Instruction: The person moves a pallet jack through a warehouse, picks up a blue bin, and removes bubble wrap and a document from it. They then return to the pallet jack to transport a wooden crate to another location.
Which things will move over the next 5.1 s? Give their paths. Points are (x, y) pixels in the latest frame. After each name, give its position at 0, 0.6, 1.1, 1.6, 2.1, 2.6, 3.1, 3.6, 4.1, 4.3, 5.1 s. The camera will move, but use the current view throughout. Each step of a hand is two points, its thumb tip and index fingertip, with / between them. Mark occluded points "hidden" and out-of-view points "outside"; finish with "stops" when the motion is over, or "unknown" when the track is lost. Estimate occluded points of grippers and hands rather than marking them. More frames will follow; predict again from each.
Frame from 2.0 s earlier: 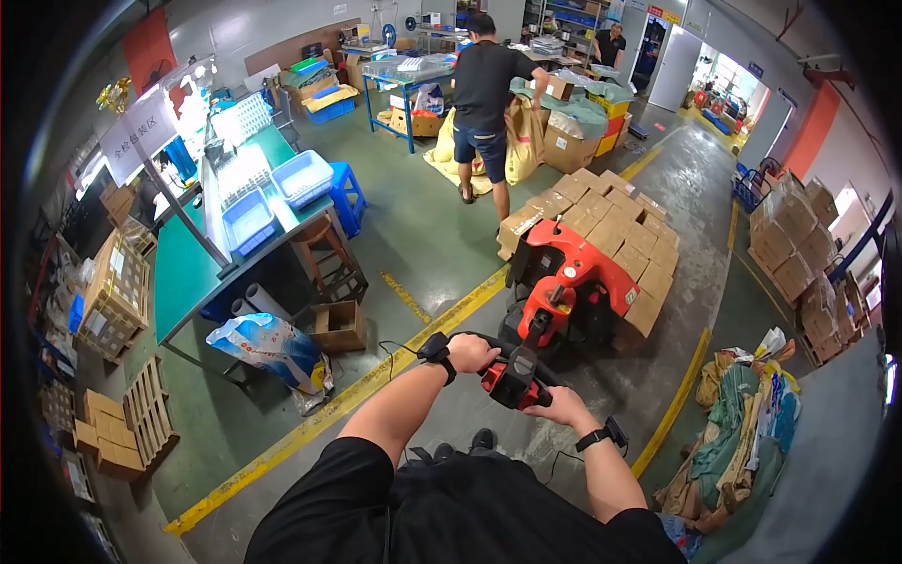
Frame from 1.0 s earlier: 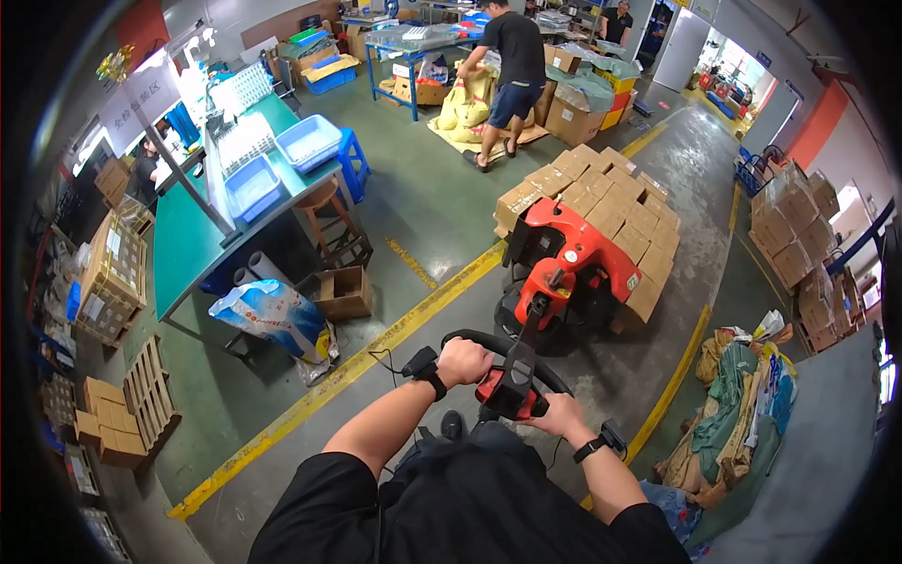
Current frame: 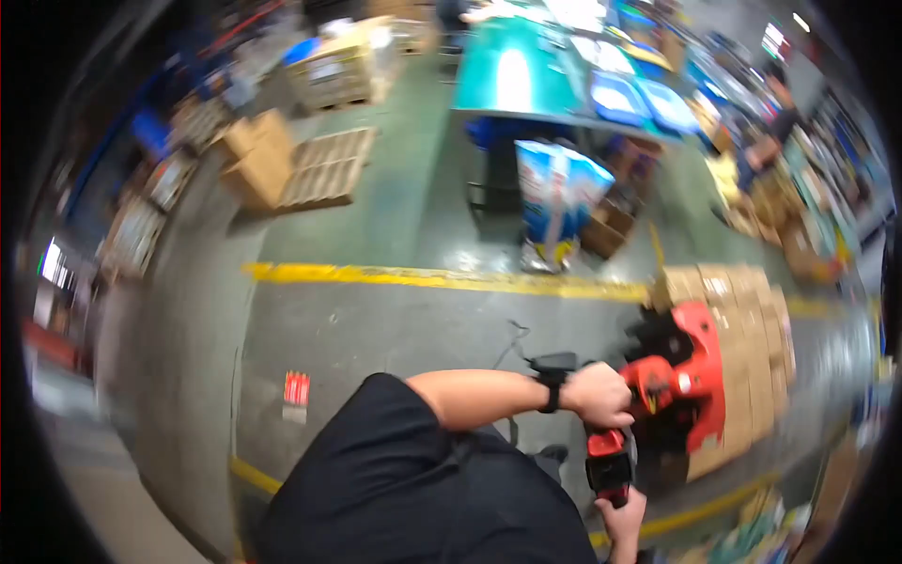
red electric pallet jack: (671, 378) (413, 426) (310, 368) (265, 333) (198, 326) (164, 302) (140, 285) (132, 275) (122, 276) (116, 276) (111, 281)
low pallet of small cardboard boxes: (741, 350) (459, 427) (332, 331) (301, 296) (182, 297) (137, 277) (125, 273) (121, 263) (113, 261) (109, 264) (104, 273)
left hand: (625, 420)/(605, 409) (300, 372)/(302, 365) (261, 362)/(264, 355) (240, 351)/(248, 348) (188, 306)/(193, 302) (160, 284)/(163, 281) (145, 268)/(148, 266) (133, 279)/(136, 278) (114, 289)/(118, 288) (111, 286)/(114, 285) (116, 282)/(119, 281)
right hand: (593, 500)/(607, 496) (264, 428)/(293, 452) (242, 398)/(253, 407) (229, 387)/(235, 394) (176, 338)/(182, 347) (147, 304)/(153, 316) (135, 290)/(139, 297) (127, 300)/(129, 306) (112, 310)/(114, 308) (108, 307)/(111, 302) (109, 296)/(110, 289)

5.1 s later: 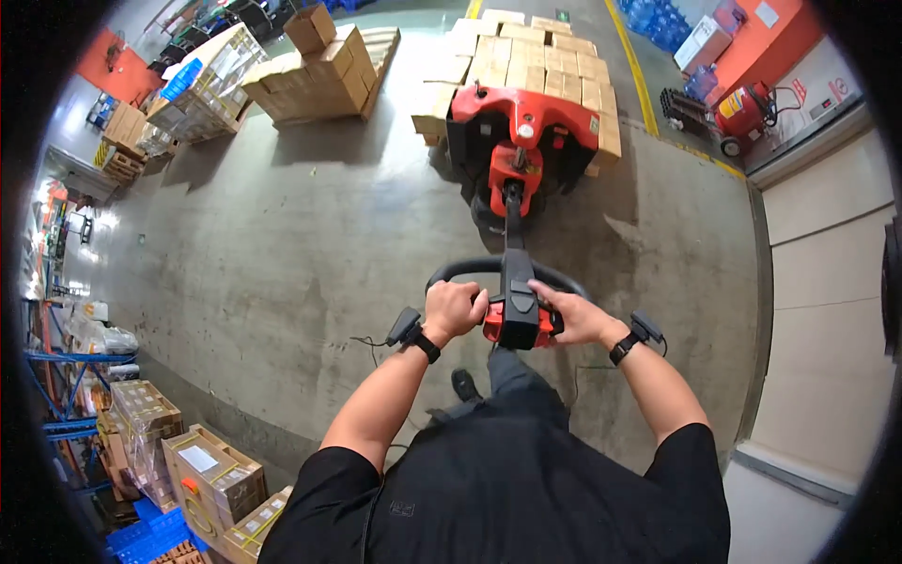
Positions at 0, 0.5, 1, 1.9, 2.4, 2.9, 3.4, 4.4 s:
red electric pallet jack: (520, 152) (527, 147) (524, 148) (511, 162) (505, 181) (498, 231) (464, 302) hidden
left hand: (485, 295)/(473, 305) (483, 288)/(472, 297) (485, 285)/(474, 295) (478, 289)/(473, 287) (393, 441)/(392, 442) (513, 527)/(512, 528) (486, 531)/(492, 532) (297, 541)/(304, 539)
right hand: (545, 340)/(532, 277) (544, 337)/(527, 279) (548, 335)/(529, 275) (550, 330)/(542, 275) (554, 313)/(559, 288) (542, 325)/(545, 305) (513, 374)/(516, 360) (269, 416)/(272, 405)

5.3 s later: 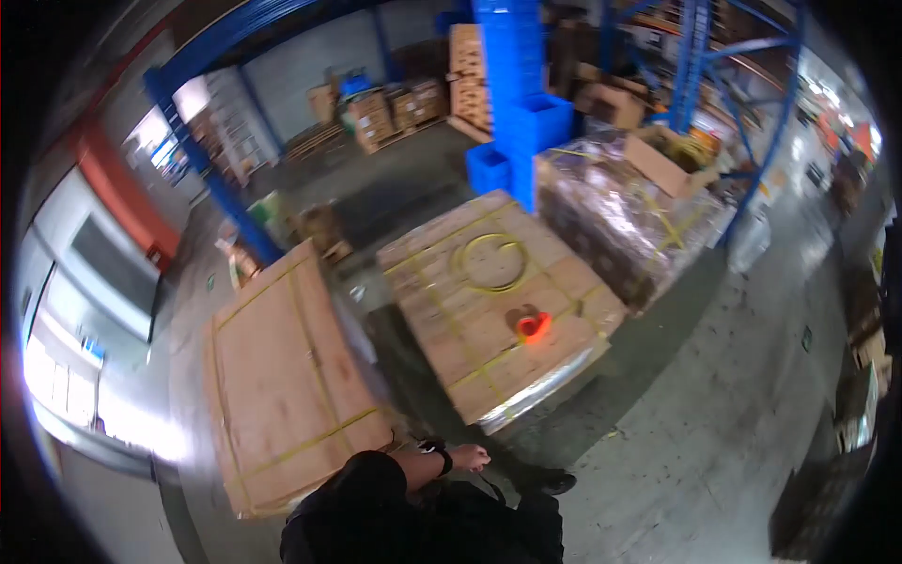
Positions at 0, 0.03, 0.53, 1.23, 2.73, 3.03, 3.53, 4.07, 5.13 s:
red electric pallet jack: hidden hidden outside outside (834, 406) (845, 380) (860, 334) (861, 314) (853, 242)
left hand: (490, 460)/(485, 466) (496, 456)/(490, 462) (590, 390)/(584, 395) (717, 349)/(711, 350) (778, 262)/(774, 264) (787, 251)/(783, 254) (809, 231)/(806, 232) (828, 234)/(826, 235) (840, 221)/(838, 223)
right hand: outside outside outside outside (848, 397)/(839, 404) (854, 374)/(846, 382) (871, 331)/(864, 340) (868, 300)/(863, 306) (828, 210)/(828, 217)

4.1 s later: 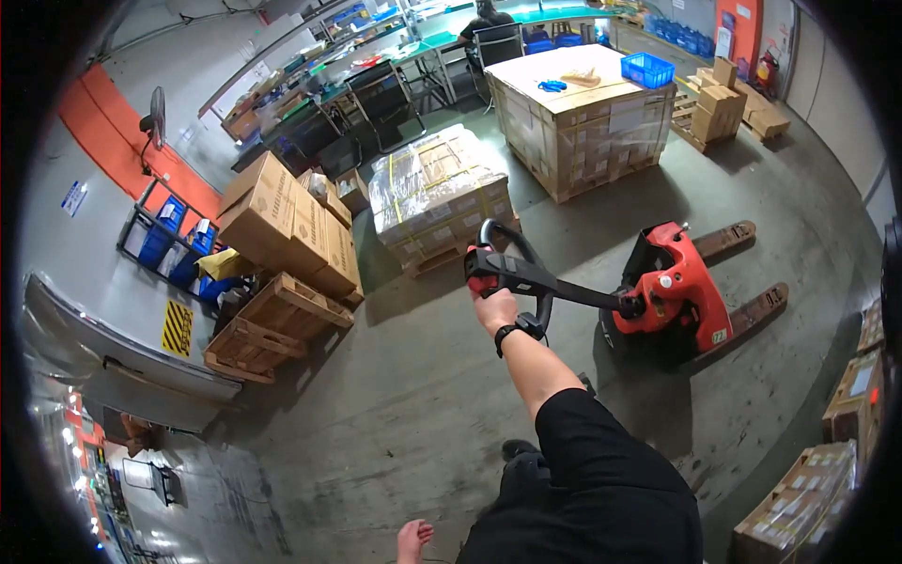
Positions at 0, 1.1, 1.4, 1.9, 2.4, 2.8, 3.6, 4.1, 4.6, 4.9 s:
red electric pallet jack: (668, 289) (456, 477) (448, 518) (433, 550) outside outside outside outside outside outside
left hand: (414, 524)/(423, 524) (371, 534)/(371, 529) outside outside outside outside (246, 542)/(245, 534) (262, 527)/(262, 517) (297, 534)/(297, 524) (301, 526)/(299, 517)
right hand: (470, 290)/(493, 300) outside outside outside outside outside outside (252, 554)/(272, 562) outside outside

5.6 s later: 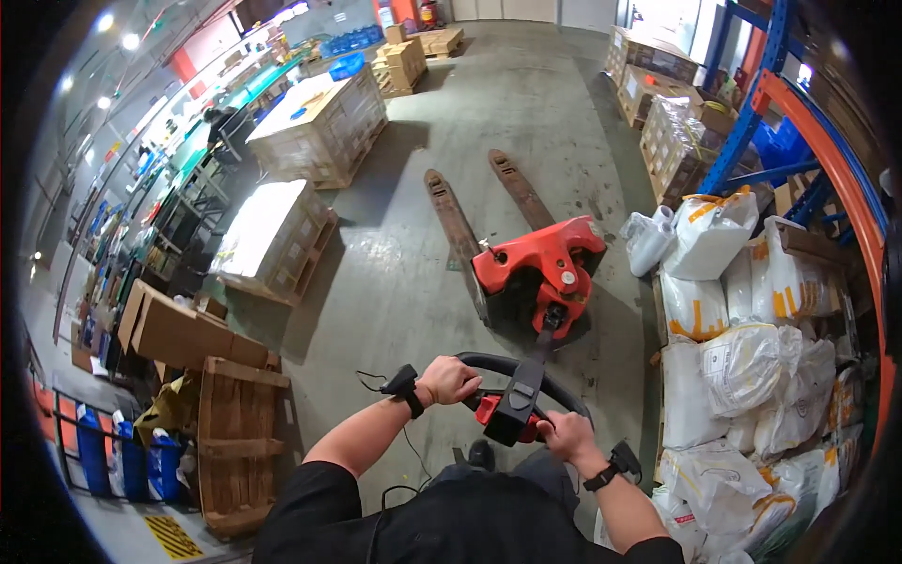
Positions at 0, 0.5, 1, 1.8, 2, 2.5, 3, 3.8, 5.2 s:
red electric pallet jack: (545, 274) (584, 198) (586, 166) (590, 116) (588, 109) (593, 94) (579, 80) (586, 62) (572, 54)
left hand: (479, 383)/(466, 386) (530, 275)/(518, 282) (526, 223)/(516, 228) (590, 153)/(581, 162) (588, 150)/(579, 158) (591, 129)/(584, 137) (611, 104)/(606, 114) (618, 75)/(618, 85) (607, 77)/(607, 84)
right hand: (535, 422)/(548, 426) (590, 295)/(597, 312) (581, 237)/(587, 259) (636, 165)/(635, 179) (632, 158)/(632, 172) (634, 133)/(636, 150) (645, 102)/(643, 117) (635, 72)/(642, 81) (623, 69)/(627, 77)

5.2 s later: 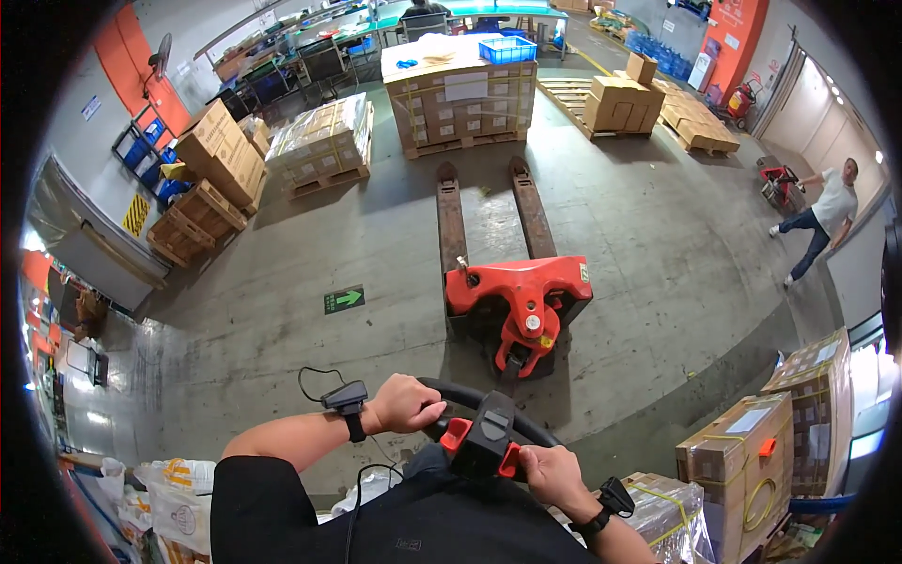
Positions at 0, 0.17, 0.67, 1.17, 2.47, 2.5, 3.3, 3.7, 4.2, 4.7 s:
red electric pallet jack: (519, 299) (520, 293) (539, 258) (575, 239) (542, 151) (542, 149) (519, 112) (505, 111) (504, 97) (496, 81)
left hand: (443, 408)/(424, 411) (451, 411)/(433, 415) (536, 410)/(520, 418) (623, 407)/(609, 419) (551, 259)/(542, 270) (551, 259)/(542, 270) (549, 192)/(545, 203) (579, 184)/(575, 196) (558, 165)/(555, 176) (518, 151)/(516, 159)
right hand: (519, 451)/(517, 461) (524, 456)/(526, 459) (598, 438)/(600, 422) (668, 390)/(669, 386) (600, 254)/(606, 261) (600, 252)/(606, 260) (592, 190)/(593, 192) (611, 176)/(613, 182) (595, 150)/(594, 157) (554, 137)/(560, 144)

